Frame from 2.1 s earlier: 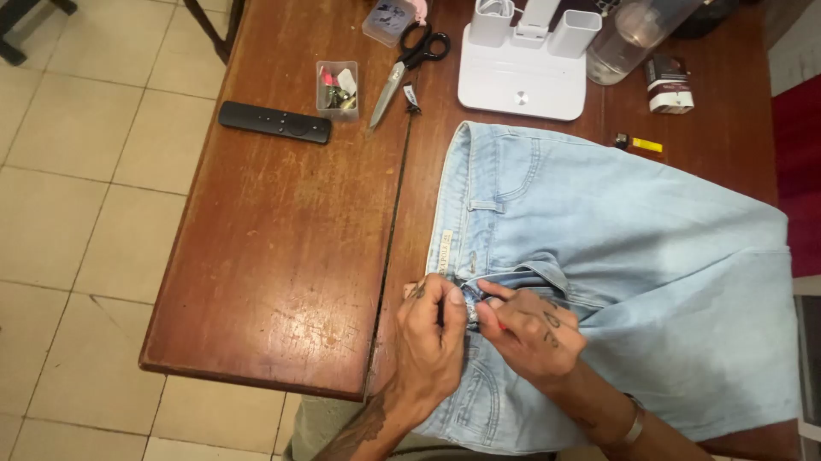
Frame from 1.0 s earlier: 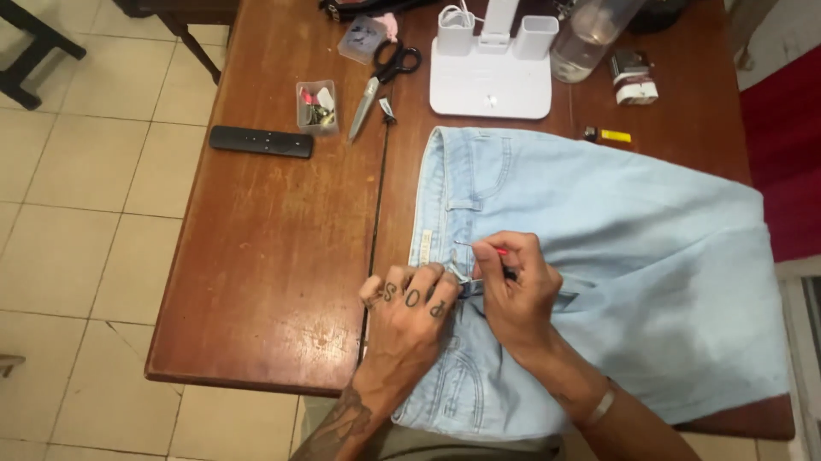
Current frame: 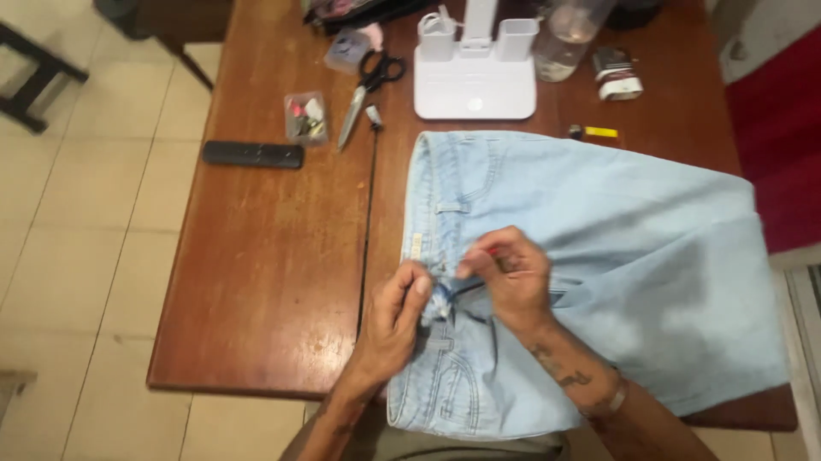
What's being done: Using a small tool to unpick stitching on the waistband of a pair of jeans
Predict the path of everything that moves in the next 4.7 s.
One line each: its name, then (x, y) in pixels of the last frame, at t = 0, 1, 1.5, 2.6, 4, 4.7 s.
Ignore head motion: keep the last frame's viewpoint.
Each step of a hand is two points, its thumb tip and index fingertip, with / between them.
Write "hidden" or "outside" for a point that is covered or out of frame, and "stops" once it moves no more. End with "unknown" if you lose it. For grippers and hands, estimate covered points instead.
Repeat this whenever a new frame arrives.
red-handled seam ripper: (480, 262) (463, 263) (460, 268) (457, 255) (437, 278) (456, 250)
left hand: (423, 278)/(429, 298) (406, 269)/(407, 291) (407, 269)/(408, 291) (409, 275)/(411, 293) (404, 275)/(400, 294) (413, 272)/(405, 283)
right hand: (469, 250)/(472, 249) (442, 262)/(445, 260) (436, 269)/(439, 264) (460, 253)/(453, 249) (427, 281)/(419, 280) (453, 246)/(441, 250)

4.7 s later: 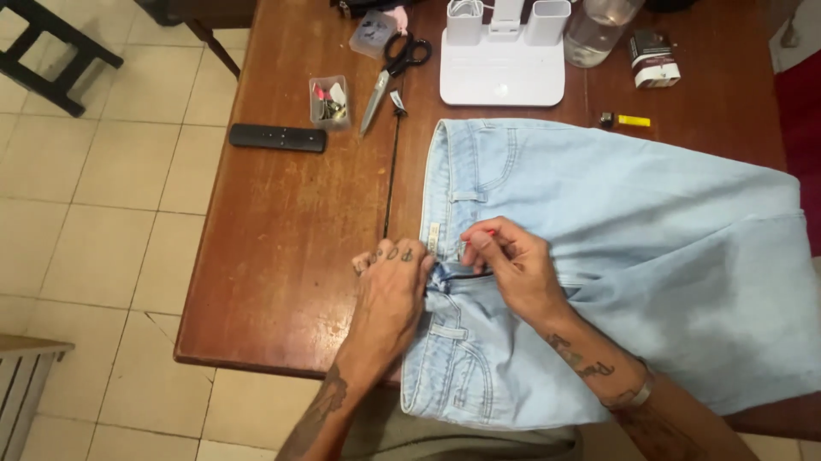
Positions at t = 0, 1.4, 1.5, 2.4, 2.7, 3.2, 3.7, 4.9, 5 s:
light blue jeans: (605, 274) (591, 269) (594, 271) (601, 268) (600, 269) (607, 270) (608, 270) (586, 273) (586, 273)
red-handled seam ripper: (477, 238) (490, 247) (491, 248) (490, 251) (481, 253) (477, 263) (475, 258) (460, 323) (460, 323)
left hand: (433, 258)/(424, 269) (441, 270)/(446, 293) (445, 268)/(452, 292) (441, 266)/(450, 291) (446, 269)/(449, 293) (462, 268)/(459, 288) (452, 273)/(440, 291) (429, 295)/(441, 312) (430, 296)/(442, 313)
right hand: (474, 234)/(461, 237) (487, 244)/(478, 256) (489, 238)/(475, 249) (487, 240)/(475, 252) (479, 248)/(469, 262) (476, 240)/(472, 263) (481, 243)/(474, 258) (460, 324)/(466, 313) (460, 325)/(466, 314)

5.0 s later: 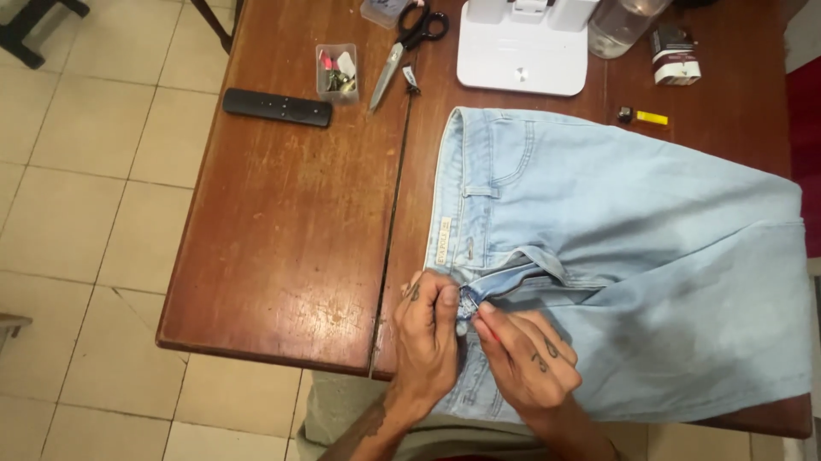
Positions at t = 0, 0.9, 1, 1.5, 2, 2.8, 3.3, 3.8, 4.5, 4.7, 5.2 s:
light blue jeans: (612, 269) (619, 270) (618, 272) (628, 279) (632, 279) (638, 283) (640, 280) (628, 276) stops
red-handled seam ripper: (480, 316) (474, 310) (478, 309) (540, 285) (509, 239) (510, 238) (536, 265) (488, 312) (482, 310) (481, 308) (477, 287)
left hand: (446, 288)/(455, 305) (452, 288)/(458, 307) (456, 292)/(462, 309) (474, 298)/(478, 310) (475, 285)/(468, 294) (472, 288)/(457, 310) (464, 277)/(472, 291) (449, 284)/(466, 295) (449, 283)/(462, 296) (450, 286)/(462, 295) (453, 280)/(464, 288)
right hand: (480, 318)/(486, 307) (469, 311)/(483, 294) (472, 308)/(485, 293) (542, 294)/(541, 275) (495, 234)/(497, 229) (496, 234)/(500, 236) (535, 263)/(528, 251) (480, 316)/(495, 319) (470, 314)/(487, 316) (470, 312)/(484, 314) (469, 293)/(483, 293)

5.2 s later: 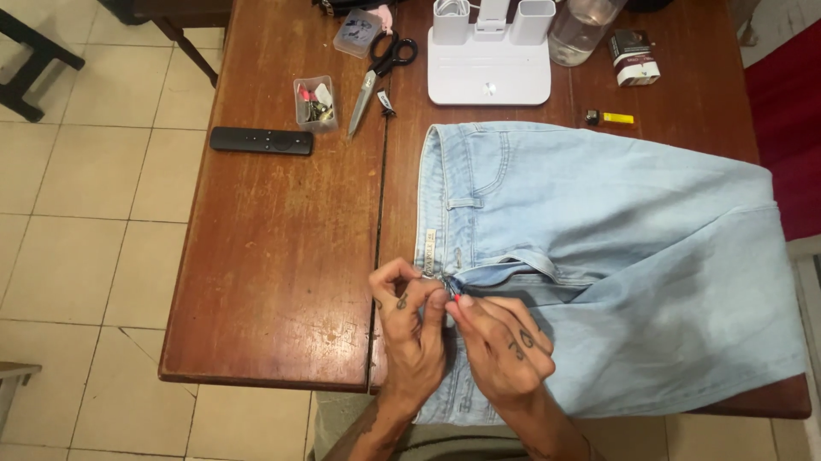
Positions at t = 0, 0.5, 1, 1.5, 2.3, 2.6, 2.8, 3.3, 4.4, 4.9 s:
light blue jeans: (599, 271) (599, 276) (599, 278) (602, 279) (611, 266) (616, 264) (614, 257) (597, 250) (585, 242) (584, 246)
red-handled seam ripper: (457, 297) (506, 254) (495, 247) (539, 233) (489, 147) (521, 177) (497, 182) (484, 217) (459, 221) (471, 198)
left hand: (435, 292)/(448, 299) (438, 292)/(448, 296) (450, 299)/(447, 303) (393, 291)/(411, 310) (473, 282)/(447, 286) (470, 266)/(438, 277) (463, 229)/(430, 243) (417, 231)/(413, 255) (414, 228)/(402, 270) (448, 237)/(424, 260)
right hand: (450, 303)/(463, 302) (497, 248)/(497, 247) (477, 242)/(489, 246) (534, 235)/(535, 236) (475, 146)/(490, 153) (498, 170)/(513, 169) (483, 187)/(485, 176) (477, 223)/(471, 218) (451, 225)/(444, 233) (474, 196)/(463, 199)

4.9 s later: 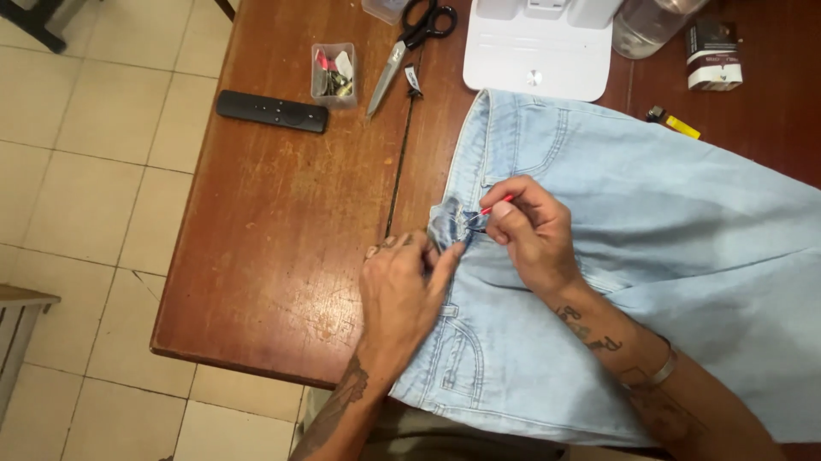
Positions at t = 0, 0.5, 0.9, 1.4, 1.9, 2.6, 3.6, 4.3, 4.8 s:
red-handled seam ripper: (495, 205) (492, 232) (479, 227) (476, 228) (477, 227) (475, 226) (476, 227) (473, 230) (473, 234)
left hand: (463, 247)/(434, 267) (437, 240)/(436, 249) (420, 239)/(417, 274) stops
right hand: (499, 204)/(486, 204) (489, 232)/(479, 235) (475, 232)/(464, 236) (471, 232)/(461, 237) stops

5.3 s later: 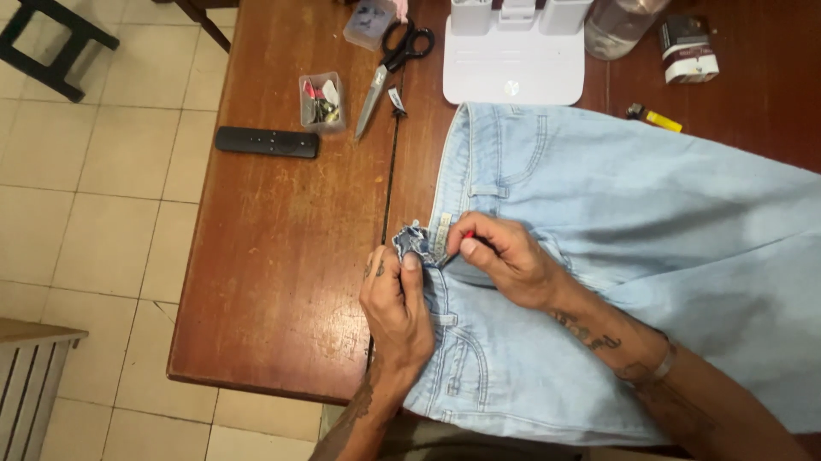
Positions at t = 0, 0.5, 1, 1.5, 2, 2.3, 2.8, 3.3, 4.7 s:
red-handled seam ripper: (464, 238) (454, 251) (444, 266) (449, 259) (454, 253) (453, 257) (450, 261) (451, 261) (455, 252)
left hand: (407, 253)/(409, 286) (405, 252)/(411, 285) (412, 250)/(416, 282) (453, 249)/(427, 271) (421, 259)/(420, 288) (420, 261)/(423, 290) (420, 260)/(422, 292) (419, 261)/(423, 293) (402, 264)/(411, 298)
right hand: (460, 239)/(450, 247) (465, 237)/(452, 258) (447, 253)/(438, 264) (506, 193)/(481, 205) (468, 241)/(455, 256) (465, 240)/(451, 252) (458, 243)/(448, 257) (460, 242)/(450, 256) (457, 248)/(445, 262)

